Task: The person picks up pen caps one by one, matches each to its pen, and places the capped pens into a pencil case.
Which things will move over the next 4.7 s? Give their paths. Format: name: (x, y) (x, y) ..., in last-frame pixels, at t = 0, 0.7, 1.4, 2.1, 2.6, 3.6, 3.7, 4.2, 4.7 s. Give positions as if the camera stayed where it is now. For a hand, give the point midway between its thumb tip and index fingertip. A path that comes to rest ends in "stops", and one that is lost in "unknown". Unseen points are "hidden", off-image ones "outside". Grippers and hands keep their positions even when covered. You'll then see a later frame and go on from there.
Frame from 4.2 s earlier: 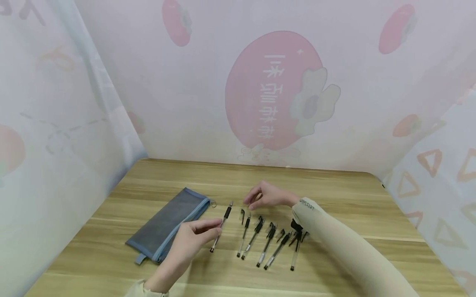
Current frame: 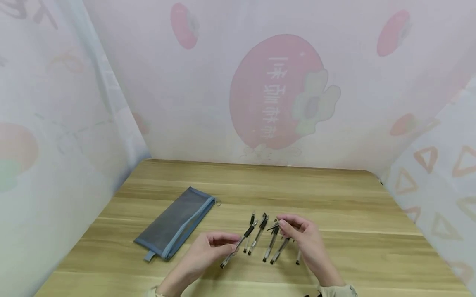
clear gel pen with black grip: (239, 245) (243, 253) (243, 251) (240, 233) (241, 231) (241, 236) stops
pen cap with black clip: (274, 226) (271, 231) (266, 236) (266, 228) (267, 228) (265, 230) (266, 230) (264, 234) (267, 231)
left hand: (233, 242) (236, 251) (235, 247) (229, 232) (227, 230) (230, 236) (229, 236) (229, 237) (233, 237)
right hand: (272, 220) (266, 224) (259, 230) (263, 224) stops

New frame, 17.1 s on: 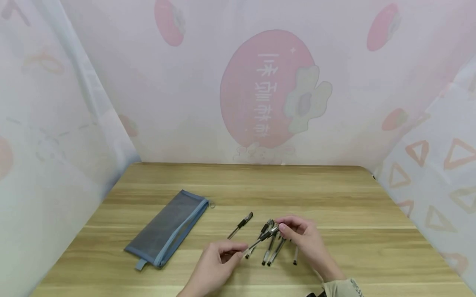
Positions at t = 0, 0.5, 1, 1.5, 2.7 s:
left hand: (241, 249) (234, 241) stops

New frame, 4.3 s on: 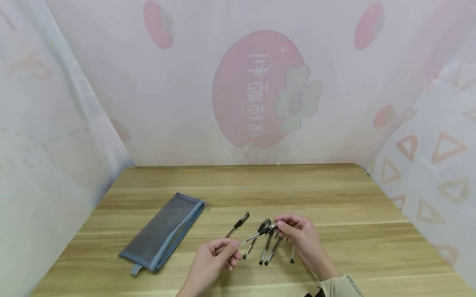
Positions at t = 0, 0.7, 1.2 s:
pen cap with black clip: (272, 227) (273, 227) (264, 216)
right hand: (269, 223) (268, 222) (260, 212)

